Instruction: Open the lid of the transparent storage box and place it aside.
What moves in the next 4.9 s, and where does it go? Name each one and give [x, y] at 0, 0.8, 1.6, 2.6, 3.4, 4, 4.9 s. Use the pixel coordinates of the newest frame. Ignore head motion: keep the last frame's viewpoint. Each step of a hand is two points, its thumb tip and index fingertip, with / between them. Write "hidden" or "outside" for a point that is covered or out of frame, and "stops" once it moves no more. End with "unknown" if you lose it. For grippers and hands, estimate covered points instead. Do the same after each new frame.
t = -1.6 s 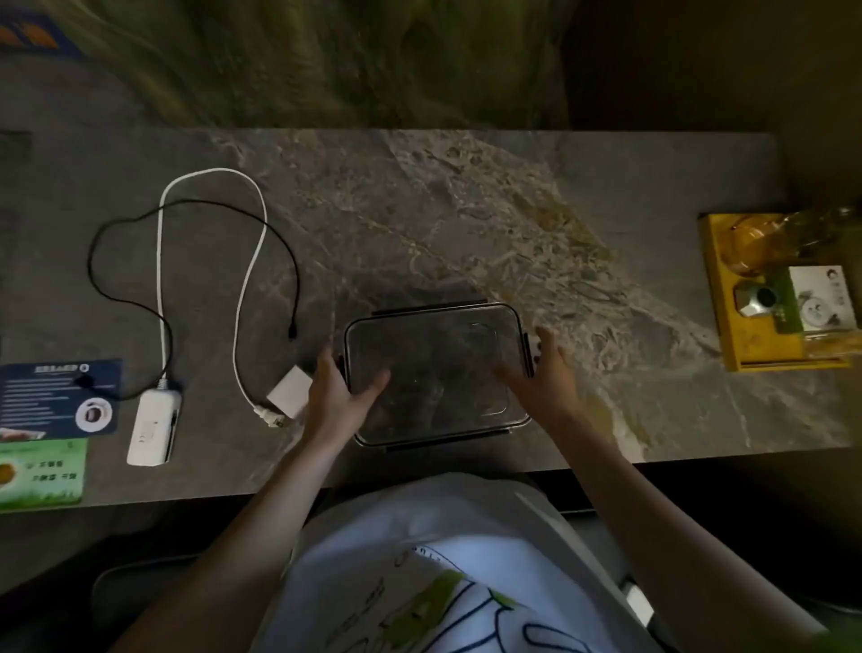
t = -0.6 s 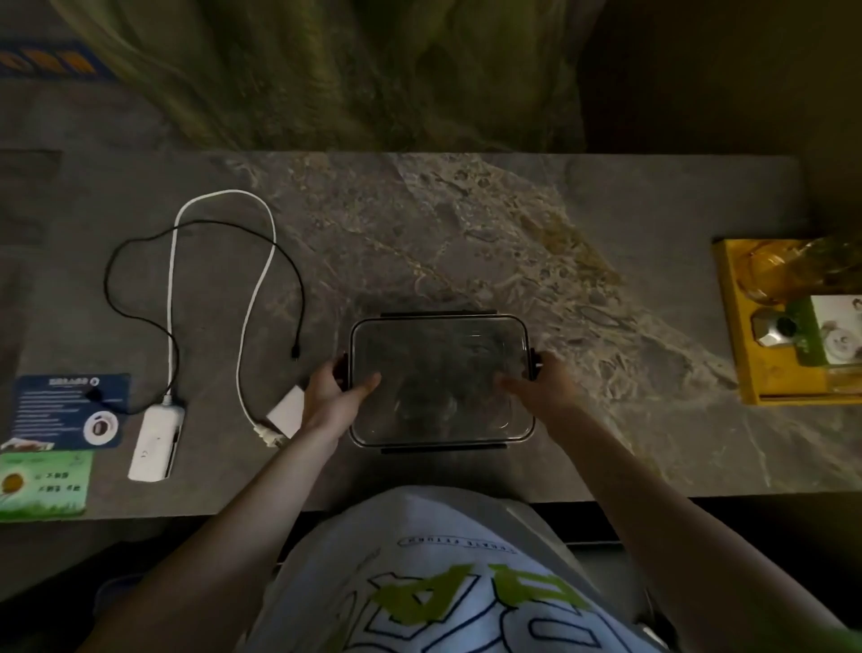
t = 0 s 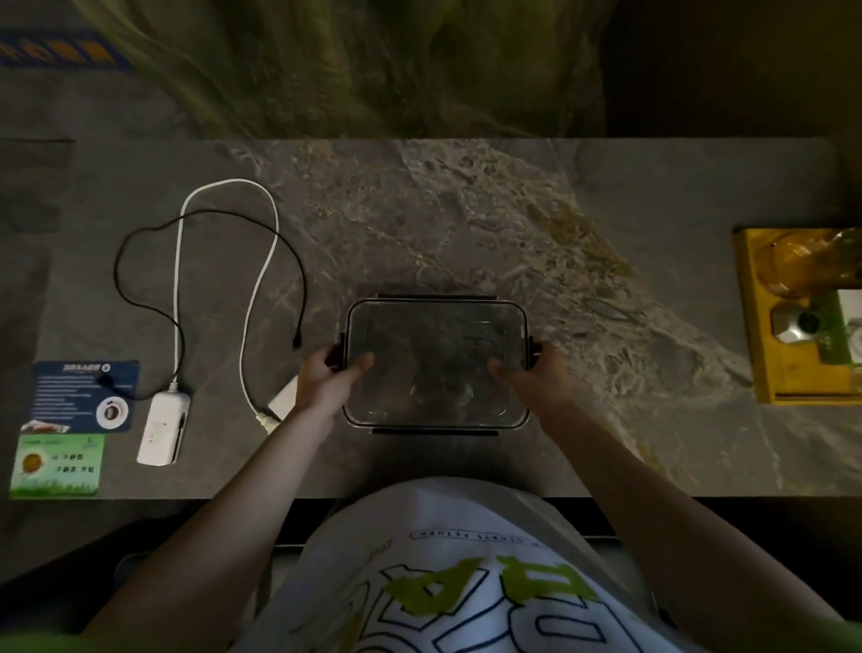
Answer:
left hand: [370, 354]/[353, 349] [372, 353]/[352, 342] [372, 353]/[341, 347] [396, 333]/[364, 270] [398, 360]/[365, 335] [422, 369]/[386, 366] [393, 352]/[385, 347]
right hand: [490, 360]/[521, 351] [491, 361]/[535, 352] [492, 360]/[536, 351] [508, 392]/[509, 408] [502, 334]/[513, 347] [496, 355]/[495, 351] [496, 358]/[513, 351]

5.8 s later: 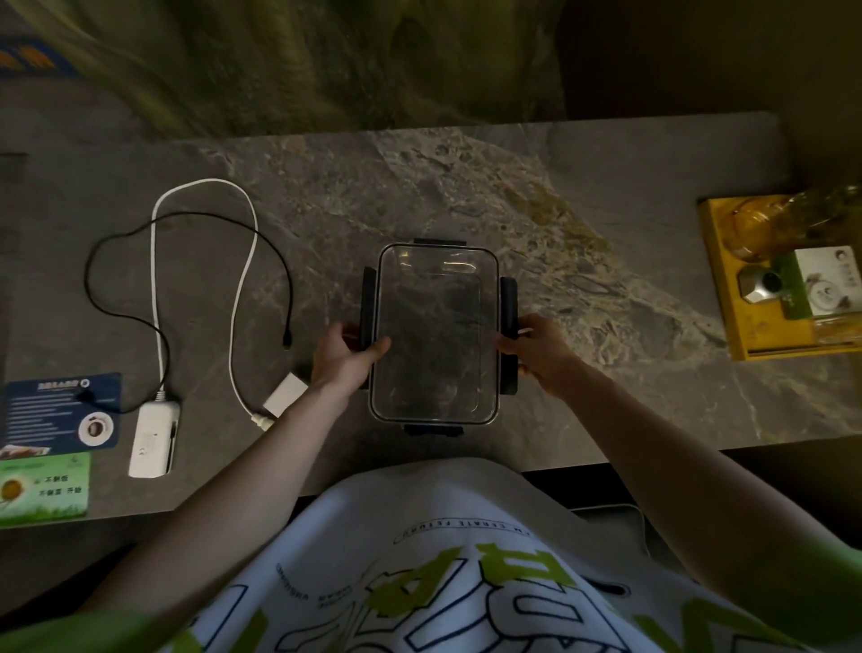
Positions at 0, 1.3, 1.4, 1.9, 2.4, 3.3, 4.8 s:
clear lid with black latches: [436, 334] [436, 334] [436, 335] [417, 331] [410, 320] [423, 329] [523, 245]
transparent storage box: [436, 337] [436, 337] [436, 337] [417, 334] [409, 325] [422, 335] [430, 337]
left hand: [388, 339]/[363, 331] [383, 357]/[378, 332] [383, 362]/[379, 337] [343, 320]/[362, 286] [354, 336]/[303, 301] [349, 339]/[337, 324] [420, 244]/[398, 204]
right hand: [491, 340]/[505, 331] [496, 331]/[505, 330] [497, 331]/[506, 331] [465, 365]/[470, 386] [504, 296]/[518, 278] [513, 320]/[523, 317] [630, 291]/[636, 263]

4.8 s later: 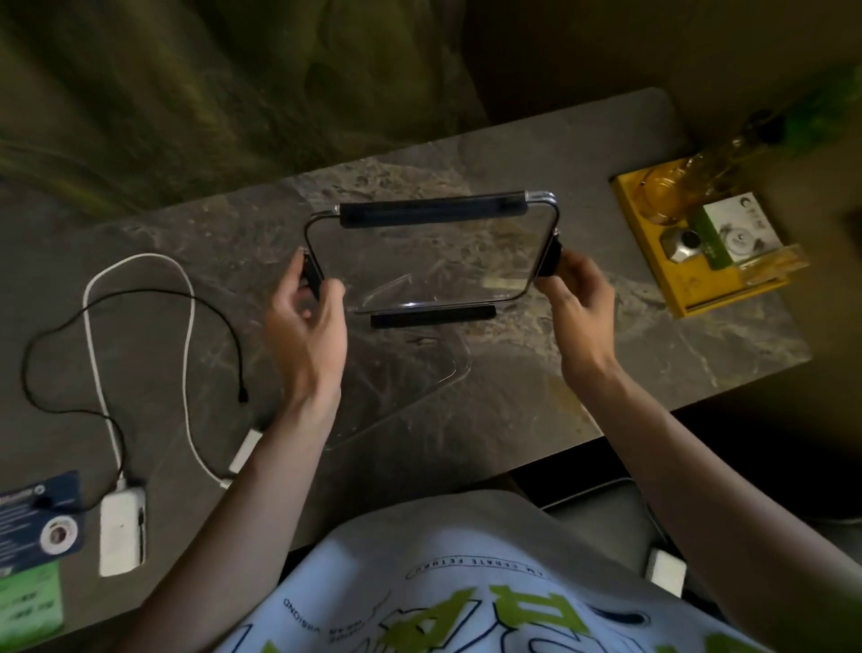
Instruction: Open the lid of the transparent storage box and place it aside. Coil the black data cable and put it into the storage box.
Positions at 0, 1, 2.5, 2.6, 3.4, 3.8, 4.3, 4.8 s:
clear lid with black latches: [432, 259] [547, 290] [539, 271] stops
left hand: [329, 280]/[302, 247] [484, 258]/[488, 230] [492, 240]/[492, 208] [470, 244]/[468, 213] [302, 391]/[266, 385] [295, 380]/[270, 374] [288, 390]/[276, 375] [145, 497]/[122, 478]
right hand: [541, 279]/[542, 252] [652, 310]/[656, 305] [596, 334]/[603, 324] [594, 335]/[601, 327] [438, 346]/[441, 329] [426, 356]/[429, 348] [419, 358]/[441, 340] [378, 356]/[402, 308]

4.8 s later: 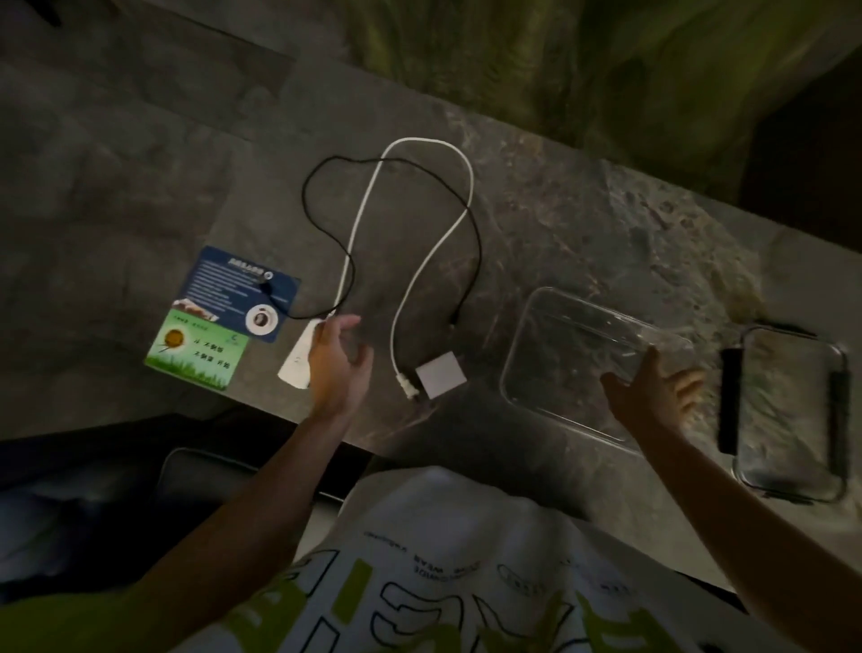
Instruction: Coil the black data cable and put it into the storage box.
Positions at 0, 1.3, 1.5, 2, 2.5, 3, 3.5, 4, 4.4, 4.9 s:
black data cable: [357, 160] [375, 155] [383, 166] [453, 207] [484, 255] [441, 298] [487, 290] [489, 299] [451, 268] [491, 319]
left hand: [364, 348]/[358, 320] [311, 255]/[316, 275] [387, 251]/[396, 265] [579, 309]/[580, 338] [641, 335]/[681, 292] [495, 217]/[455, 151] [535, 312]/[584, 327] [578, 295]/[618, 253] [482, 200]/[461, 134] [542, 302]/[565, 318]
right hand: [601, 376]/[650, 351] [600, 393]/[635, 348] [583, 370]/[617, 320] [546, 304]/[550, 252] [553, 318]/[540, 339] [538, 370]/[551, 396] [572, 214]/[581, 232] [499, 284]/[511, 296] [534, 308]/[538, 327] [584, 240]/[591, 251]

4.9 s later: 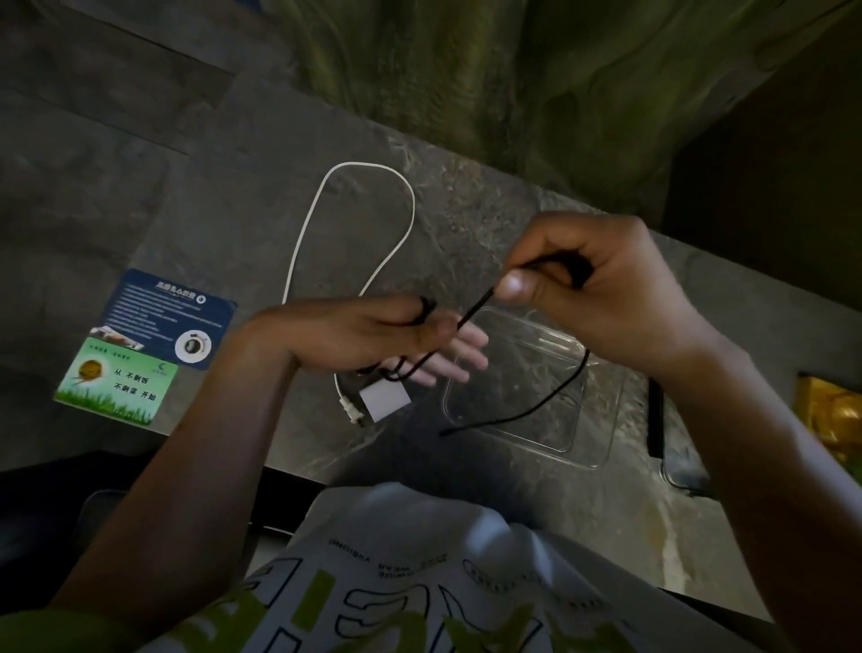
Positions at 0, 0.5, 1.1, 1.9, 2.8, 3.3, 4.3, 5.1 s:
black data cable: [438, 337] [422, 308] [412, 273] [437, 331] [500, 284] [717, 420] outside outside
left hand: [458, 328]/[486, 340] [475, 284]/[529, 252] [459, 282]/[468, 258] [499, 347]/[529, 365] [546, 306]/[559, 291] [752, 392]/[690, 450] unknown
right hand: [486, 270]/[497, 279] [464, 306]/[454, 298] [484, 308]/[486, 318] [463, 246]/[460, 281] [527, 367]/[526, 374] [776, 437]/[761, 408] outside outside

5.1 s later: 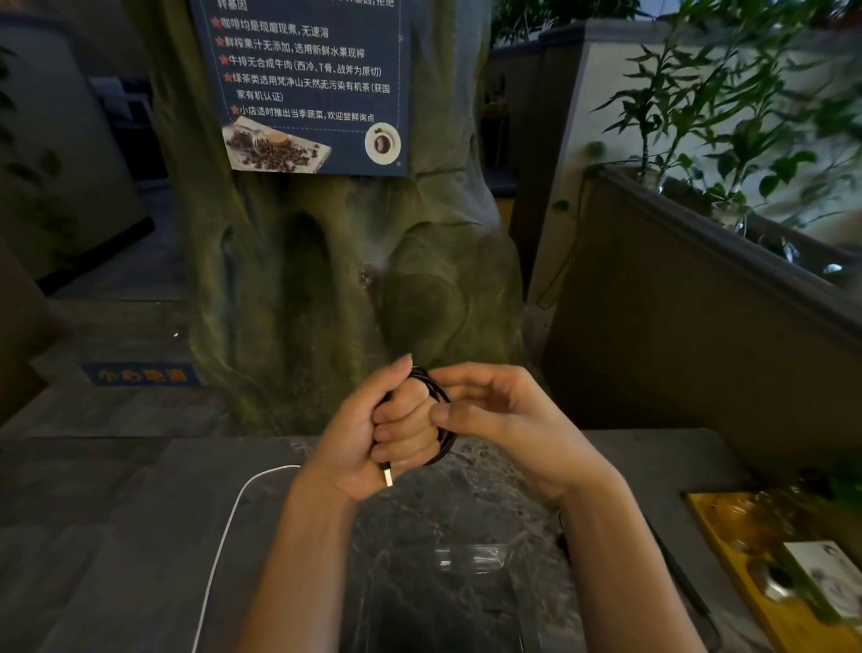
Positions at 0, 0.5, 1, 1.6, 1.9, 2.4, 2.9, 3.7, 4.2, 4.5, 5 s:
black data cable: [420, 417] [440, 396] [452, 387] [465, 396] [466, 402] [474, 399] [480, 406] [471, 420] [473, 416] [464, 430] [432, 467]
left hand: [424, 358]/[383, 415] [466, 352]/[436, 410] [448, 344]/[444, 387] [459, 346]/[458, 385] [449, 349]/[467, 363] [458, 349]/[473, 374] [468, 359]/[488, 367] [467, 378]/[484, 381] [457, 396]/[468, 390] [447, 407]/[451, 393] [371, 467]/[382, 469]
right hand: [437, 412]/[420, 382] [463, 389]/[453, 371] [473, 381]/[467, 360] [472, 391]/[460, 373] [486, 391]/[469, 371] [489, 377]/[481, 351] [520, 362]/[509, 357] [494, 391]/[480, 380] [503, 397]/[487, 385] [494, 405]/[479, 405] [460, 444]/[448, 445]

